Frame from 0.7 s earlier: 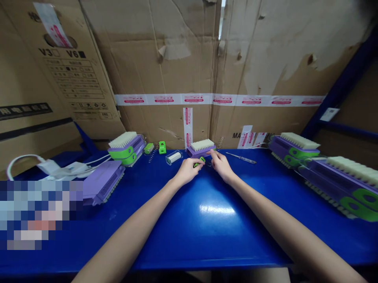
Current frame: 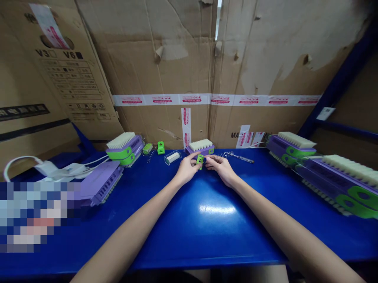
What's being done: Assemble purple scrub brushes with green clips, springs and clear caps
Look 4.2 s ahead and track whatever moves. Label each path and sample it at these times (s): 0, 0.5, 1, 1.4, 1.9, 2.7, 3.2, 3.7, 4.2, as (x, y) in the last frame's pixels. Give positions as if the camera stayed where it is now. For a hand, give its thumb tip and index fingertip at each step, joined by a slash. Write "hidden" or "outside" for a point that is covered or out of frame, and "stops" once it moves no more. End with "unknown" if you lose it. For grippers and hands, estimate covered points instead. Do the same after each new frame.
metal coil springs: (224, 156) (221, 160) (217, 161) (213, 163) (213, 164) (214, 164) (214, 164) (212, 165) (215, 161)
right hand: (206, 159)/(204, 158) (207, 163)/(206, 158) (204, 165)/(204, 160) (201, 165)/(202, 162) (203, 166)/(202, 161) (202, 165)/(200, 161) (205, 166)/(201, 161) (200, 167)/(200, 162) (203, 165)/(202, 162)

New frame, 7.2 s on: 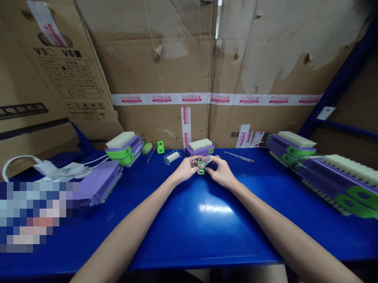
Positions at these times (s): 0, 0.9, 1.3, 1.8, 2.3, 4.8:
metal coil springs: (207, 160) (207, 161) (206, 166) (206, 163) (206, 164) (193, 162)
left hand: (203, 168)/(205, 158) (204, 171)/(208, 160) (203, 171)/(209, 160) (206, 172)/(208, 163) (206, 172)/(208, 163) (203, 172)/(195, 162)

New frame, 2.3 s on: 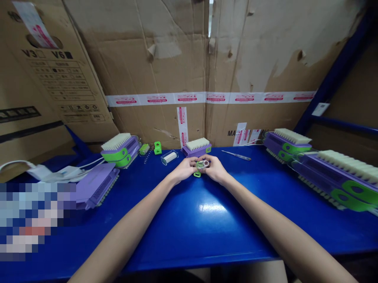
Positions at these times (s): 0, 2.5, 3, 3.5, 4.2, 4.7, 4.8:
green plastic clip: (198, 168) (194, 166) (193, 165) (189, 163) hidden hidden hidden
metal coil springs: (203, 164) (190, 162) (190, 161) hidden hidden (179, 154) (179, 154)
left hand: (203, 172)/(205, 163) (200, 172)/(192, 162) (200, 172)/(192, 162) (196, 163)/(192, 161) (178, 155)/(179, 157) (170, 154)/(167, 158) (174, 155)/(171, 159)

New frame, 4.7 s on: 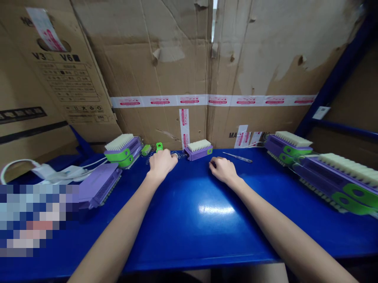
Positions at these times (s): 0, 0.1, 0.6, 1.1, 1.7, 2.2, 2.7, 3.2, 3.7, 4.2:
purple scrub brush with white bristles: (198, 149) (198, 149) (198, 149) (198, 149) (198, 149) (209, 159) (210, 161) (210, 161) stops
metal coil springs: (180, 156) (180, 156) hidden hidden hidden hidden (194, 164) (191, 163) hidden hidden
left hand: (173, 155)/(169, 159) (176, 157)/(173, 160) (190, 163)/(183, 162) (187, 164)/(187, 156) (194, 162)/(193, 162) (197, 169)/(198, 168) (195, 169)/(198, 160) (189, 172)/(189, 154) (196, 174)/(195, 158) (192, 173)/(192, 157)
right hand: (211, 163)/(212, 165) (211, 163)/(212, 165) (211, 164)/(211, 166) (211, 164)/(211, 165) (211, 163)/(210, 165) (216, 155)/(219, 146) (213, 160)/(215, 151) (214, 160)/(215, 151) (213, 161)/(215, 155) (213, 161)/(215, 155)

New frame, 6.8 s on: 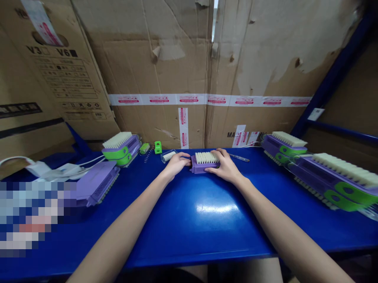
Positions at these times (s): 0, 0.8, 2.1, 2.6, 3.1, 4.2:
purple scrub brush with white bristles: (206, 163) (205, 163) (207, 154) (201, 154) (202, 152) (202, 155)
left hand: (190, 161)/(191, 156) (191, 166)/(192, 160) (195, 156)/(192, 148) (197, 163)/(207, 156) (200, 166)/(207, 160) (179, 159)/(180, 147)
right hand: (206, 170)/(210, 151) (207, 170)/(210, 151) (208, 164)/(214, 145) (207, 162)/(208, 147) (210, 162)/(205, 157) (202, 166)/(201, 160)

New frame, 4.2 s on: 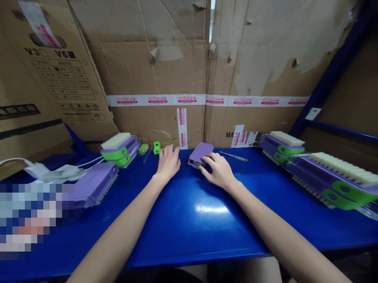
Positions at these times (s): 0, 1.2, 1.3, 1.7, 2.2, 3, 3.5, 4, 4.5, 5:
purple scrub brush with white bristles: (201, 156) (203, 158) (203, 158) (201, 163) (199, 165) (201, 167) (203, 166) (204, 162) stops
clear cap with white roller: hidden hidden (170, 155) (168, 153) (169, 154) (172, 150) (183, 154) (186, 160) stops
right hand: (201, 167)/(200, 160) (199, 174)/(200, 157) (199, 174)/(200, 157) (197, 181)/(198, 159) (198, 185)/(197, 157) (205, 174)/(201, 151) (201, 178)/(202, 153) (207, 166)/(206, 154) (207, 166)/(209, 151) (209, 164)/(210, 151)

